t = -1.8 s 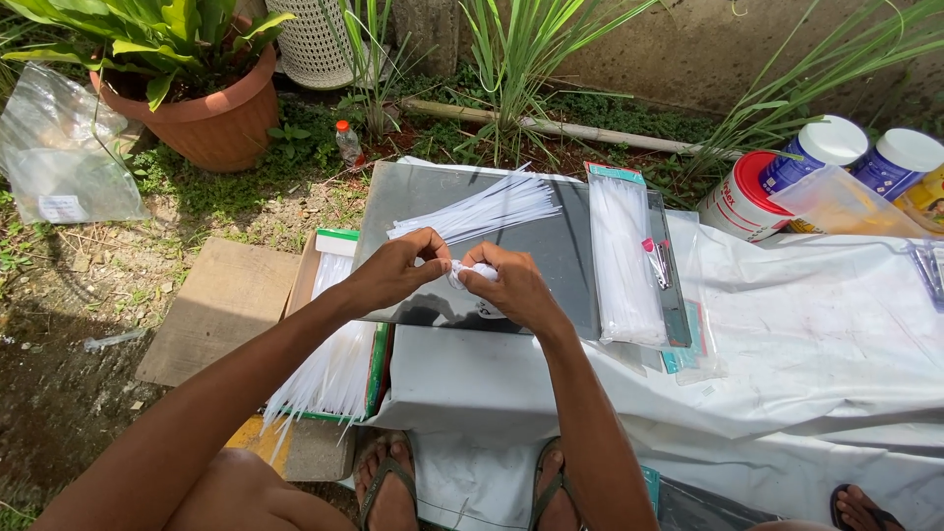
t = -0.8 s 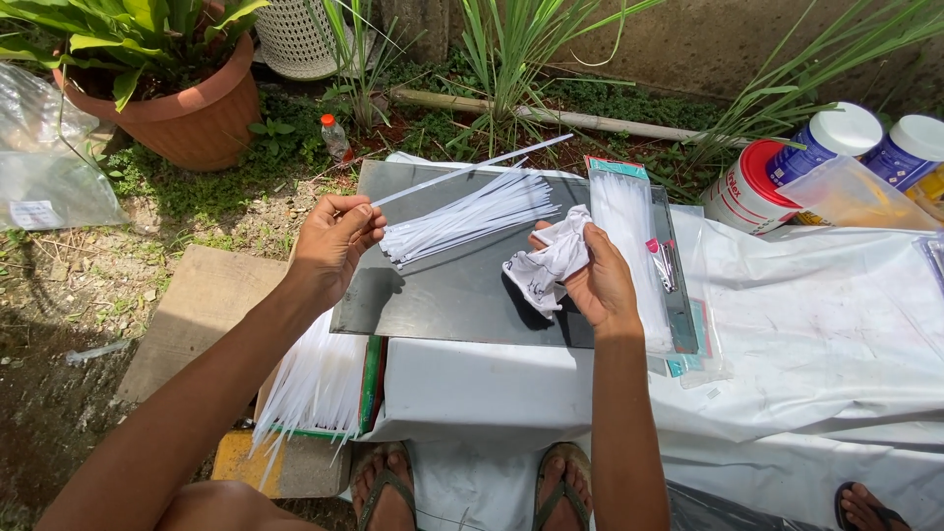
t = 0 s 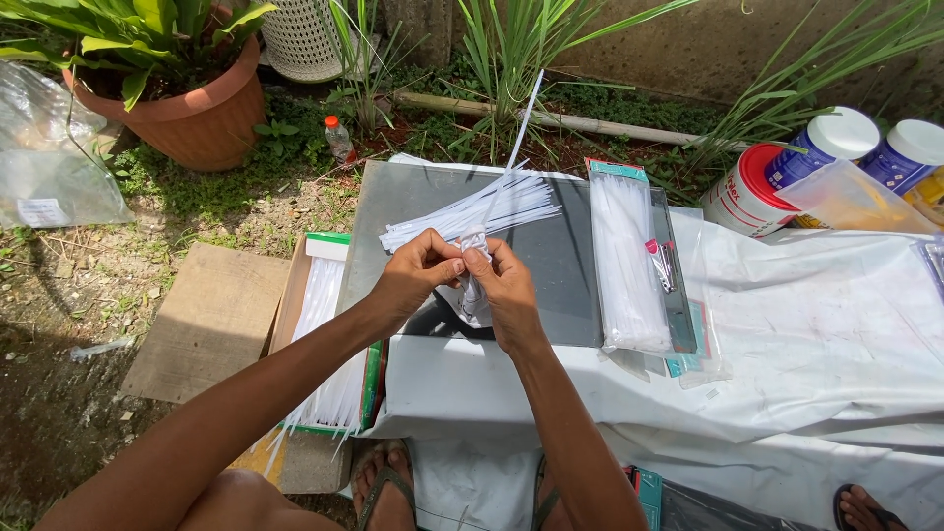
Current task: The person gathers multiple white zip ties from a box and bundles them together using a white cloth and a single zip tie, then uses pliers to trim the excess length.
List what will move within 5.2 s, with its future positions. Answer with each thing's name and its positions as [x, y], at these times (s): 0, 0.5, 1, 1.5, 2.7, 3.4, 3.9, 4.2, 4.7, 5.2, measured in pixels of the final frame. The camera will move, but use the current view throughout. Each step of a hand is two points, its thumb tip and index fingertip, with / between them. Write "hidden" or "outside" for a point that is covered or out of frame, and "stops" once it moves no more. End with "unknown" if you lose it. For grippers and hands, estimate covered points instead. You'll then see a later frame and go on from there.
white cloth with black markings: [470, 286] [465, 266] [459, 269] [464, 265] [474, 263] [486, 263] [610, 223] [648, 235] [515, 294] [513, 294]
single white zip tie: [509, 168] [536, 154] [560, 178] [556, 177] [556, 178] [539, 212] [527, 236] [490, 218] hidden hidden
left hand: [464, 260]/[461, 256] [459, 267]/[456, 263] [452, 271]/[450, 268] [453, 270]/[449, 264] [458, 268]/[458, 267] [451, 269]/[448, 268] [410, 266]/[407, 265] [397, 254]/[393, 250] [410, 250]/[411, 250] [409, 242]/[406, 242]
right hand: [465, 250]/[460, 246] [480, 241]/[464, 244] [467, 261]/[464, 242] [476, 251]/[470, 231] [489, 244]/[482, 229] [498, 234]/[491, 223] [659, 206]/[653, 195] [689, 211]/[688, 199] [445, 321]/[448, 286] [445, 321]/[448, 286]

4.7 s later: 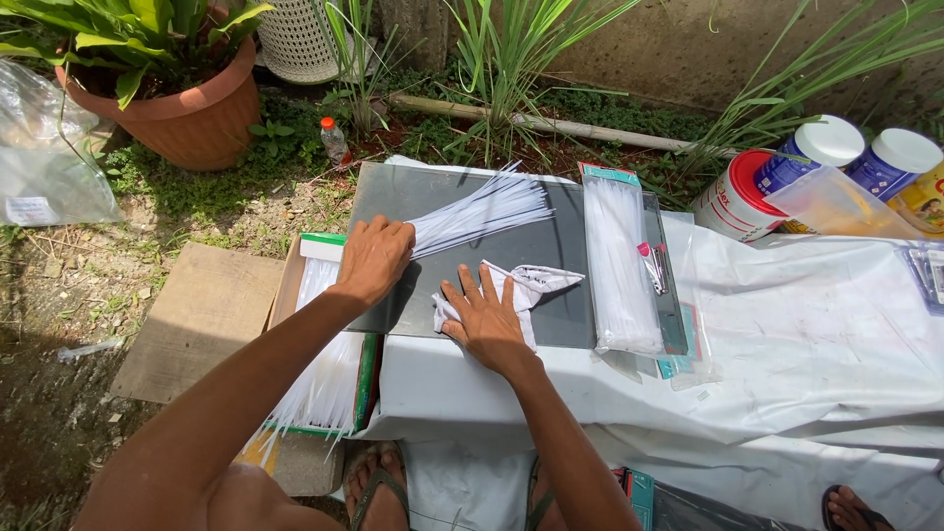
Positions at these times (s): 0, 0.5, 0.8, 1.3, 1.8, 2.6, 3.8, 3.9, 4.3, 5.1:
white cloth with black markings: [509, 295] [507, 295] [507, 295] [507, 295] [507, 295] [507, 295] [536, 277] [532, 275] [498, 251] [495, 263]
single white zip tie: hidden hidden hidden hidden hidden hidden [378, 279] [400, 295] [436, 326] [446, 338]
left hand: [405, 250]/[405, 249] [404, 242]/[401, 242] [403, 254]/[400, 252] [403, 251]/[400, 250] [397, 255]/[393, 244] [317, 335]/[309, 329] [371, 301]/[366, 318] [401, 304]/[396, 320] [444, 322]/[445, 334] [450, 346]/[465, 326]
right hand: [439, 320]/[442, 286] [438, 321]/[442, 286] [437, 321]/[441, 284] [438, 321]/[441, 284] [437, 321]/[441, 284] [440, 320]/[442, 284] [556, 246]/[545, 273] [560, 238]/[541, 257] [518, 272]/[491, 254] [488, 262]/[479, 250]

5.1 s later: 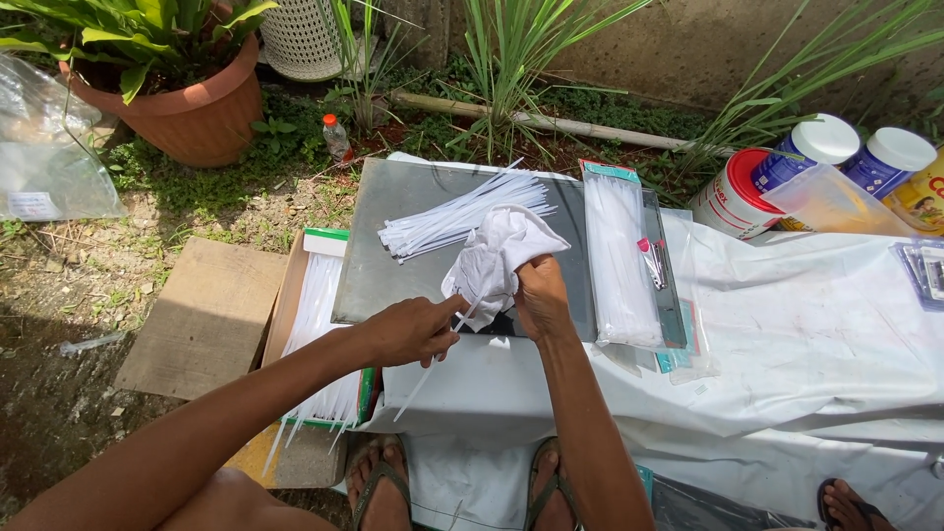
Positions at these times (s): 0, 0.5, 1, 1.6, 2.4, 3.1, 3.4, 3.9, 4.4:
white cloth with black markings: [499, 258] [476, 281] [467, 292] [480, 291] [518, 254] [476, 276] [469, 273] [560, 244] [491, 259]
single white zip tie: [451, 332] [476, 336] [500, 341] [489, 291] [487, 183] [585, 218] [575, 204] [530, 232] [550, 225]
left hand: [455, 339]/[469, 320] [456, 249]/[475, 244] [457, 266]/[460, 262] [425, 250]/[425, 246] [419, 214]/[409, 210] [466, 265]/[465, 265] [457, 267]/[457, 268] [424, 265]/[421, 265] [447, 273]/[446, 273]
right hand: [492, 257]/[483, 245] [474, 283]/[466, 280] [470, 283]/[463, 283] [478, 278]/[465, 284] [540, 235]/[534, 228] [467, 255]/[469, 244] [458, 252]/[456, 241] [573, 215]/[571, 204] [494, 245]/[489, 239]

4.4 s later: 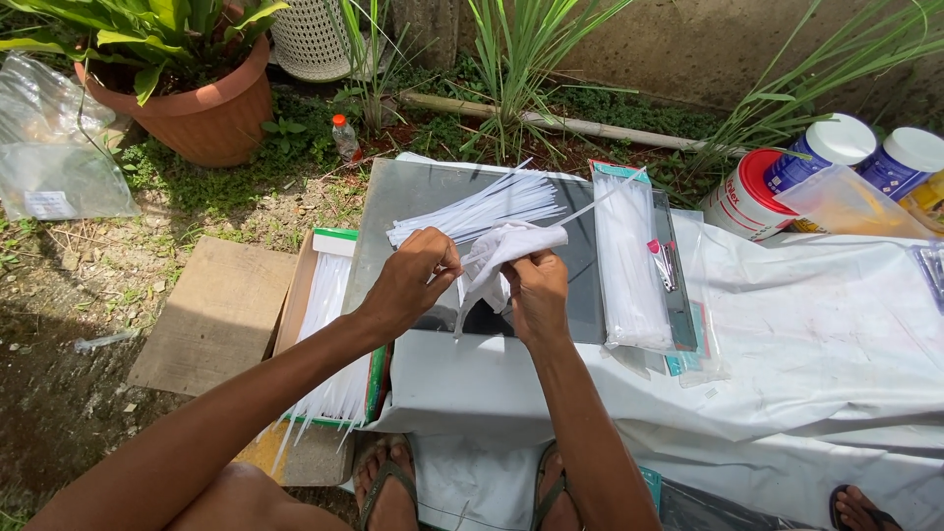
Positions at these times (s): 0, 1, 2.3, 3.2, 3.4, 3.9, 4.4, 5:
white cloth with black markings: [499, 258] [607, 255] [505, 293] stops
single white zip tie: [559, 224] [514, 226] hidden hidden hidden hidden hidden hidden
left hand: [455, 273]/[454, 272] [395, 255]/[389, 260] [419, 259]/[414, 227] [411, 261]/[399, 198] [411, 268]/[402, 200] [411, 270]/[403, 202] [405, 273]/[407, 207] [400, 257]/[398, 246]
right hand: [502, 244]/[498, 238] [651, 226]/[655, 218] [485, 247]/[471, 227] [432, 240]/[431, 235] [447, 230]/[445, 231] [443, 231]/[439, 228] [441, 235]/[438, 232] [434, 242]/[432, 238]

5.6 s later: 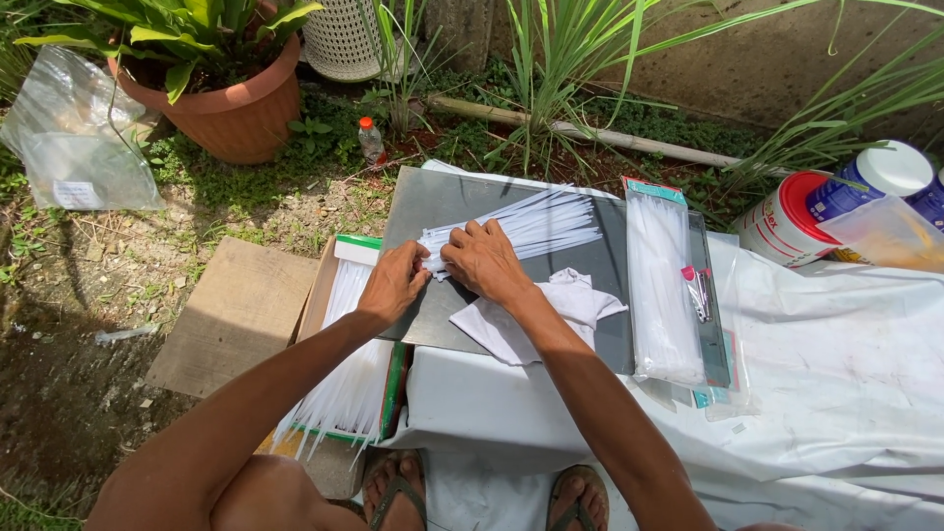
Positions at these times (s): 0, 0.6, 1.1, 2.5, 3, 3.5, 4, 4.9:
left hand: [424, 274]/[425, 258] [444, 281]/[429, 225] [433, 283]/[423, 220] [436, 265]/[428, 228] [424, 250]/[415, 221] [420, 239]/[413, 217] [432, 237]/[419, 210] [444, 263]/[449, 229]
right hand: [448, 262]/[448, 259] [441, 288]/[452, 237] [438, 279]/[447, 237] [461, 241]/[458, 229] [481, 248]/[474, 243] [475, 256]/[462, 248] [469, 256]/[455, 245] [472, 254]/[468, 228]

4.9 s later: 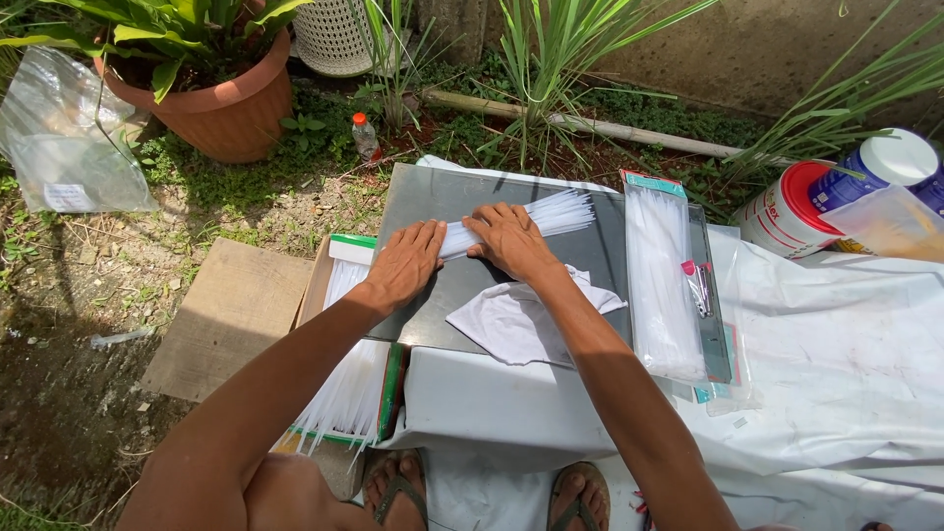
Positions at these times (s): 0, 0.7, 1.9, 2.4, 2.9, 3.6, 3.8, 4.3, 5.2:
white cloth with black markings: [528, 316] [528, 316] [537, 316] [526, 274] [485, 276] [480, 318] [485, 318] [552, 312] [487, 304]
single white zip tie: hidden hidden [397, 338] [482, 336] [497, 339] [496, 369] [495, 350] [480, 251] [580, 190]
left hand: [440, 261]/[444, 227] [336, 255]/[337, 250] [400, 337]/[398, 339] [483, 333]/[483, 340] [493, 341]/[488, 352] [463, 276]/[467, 269] [464, 275]/[462, 271] [361, 220]/[364, 213] [471, 268]/[470, 272]
right hand: [467, 251]/[463, 225] [472, 310]/[471, 257] [494, 326]/[501, 321] [528, 281]/[515, 270] [482, 275]/[480, 264] [470, 283]/[473, 304] [479, 288]/[481, 308] [569, 272]/[574, 288] [477, 285]/[481, 264]

